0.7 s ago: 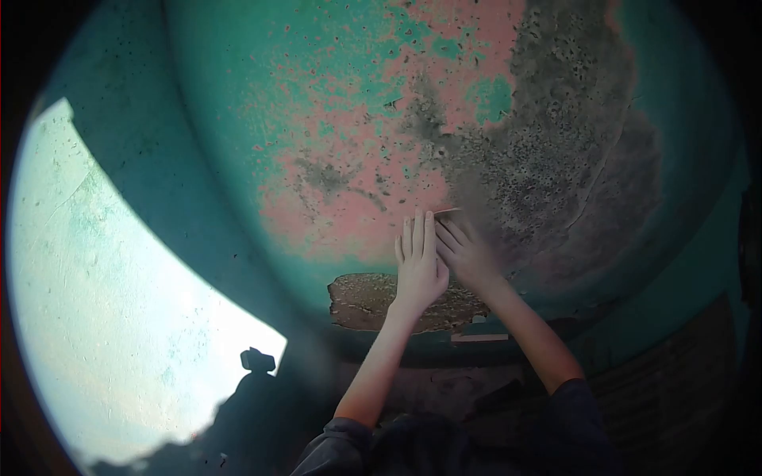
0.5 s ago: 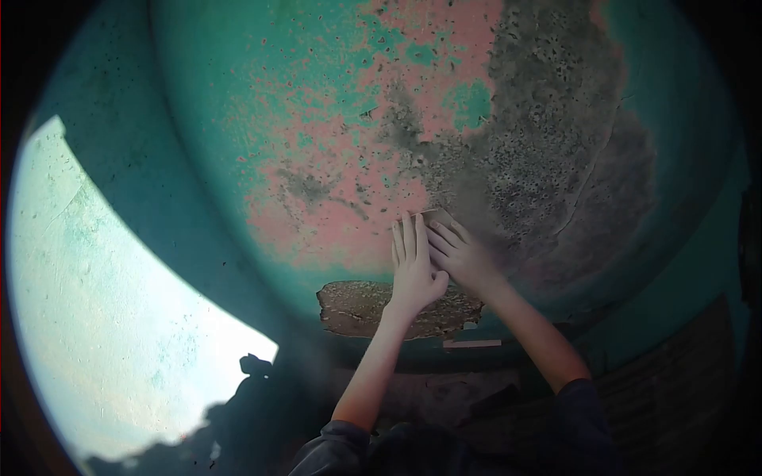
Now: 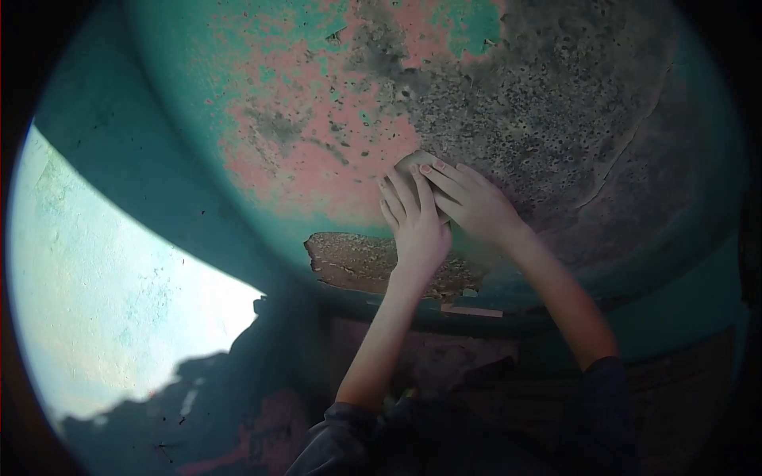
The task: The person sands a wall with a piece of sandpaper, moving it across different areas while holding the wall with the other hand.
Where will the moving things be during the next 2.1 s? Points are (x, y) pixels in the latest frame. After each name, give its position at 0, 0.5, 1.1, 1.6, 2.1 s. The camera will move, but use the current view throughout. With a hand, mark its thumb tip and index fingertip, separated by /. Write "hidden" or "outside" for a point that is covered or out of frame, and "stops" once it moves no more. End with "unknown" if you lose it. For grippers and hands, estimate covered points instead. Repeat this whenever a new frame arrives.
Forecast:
piece of sandpaper: (420, 182) (360, 189) (364, 220) (341, 209) (308, 209)
left hand: (438, 215)/(411, 170) (397, 208)/(358, 179) (378, 215)/(346, 208) (368, 211)/(338, 197) (338, 197)/(307, 196)
right hand: (448, 206)/(428, 181) (469, 170)/(441, 142) (420, 152)/(388, 130) (448, 155)/(421, 131) (454, 170)/(433, 145)

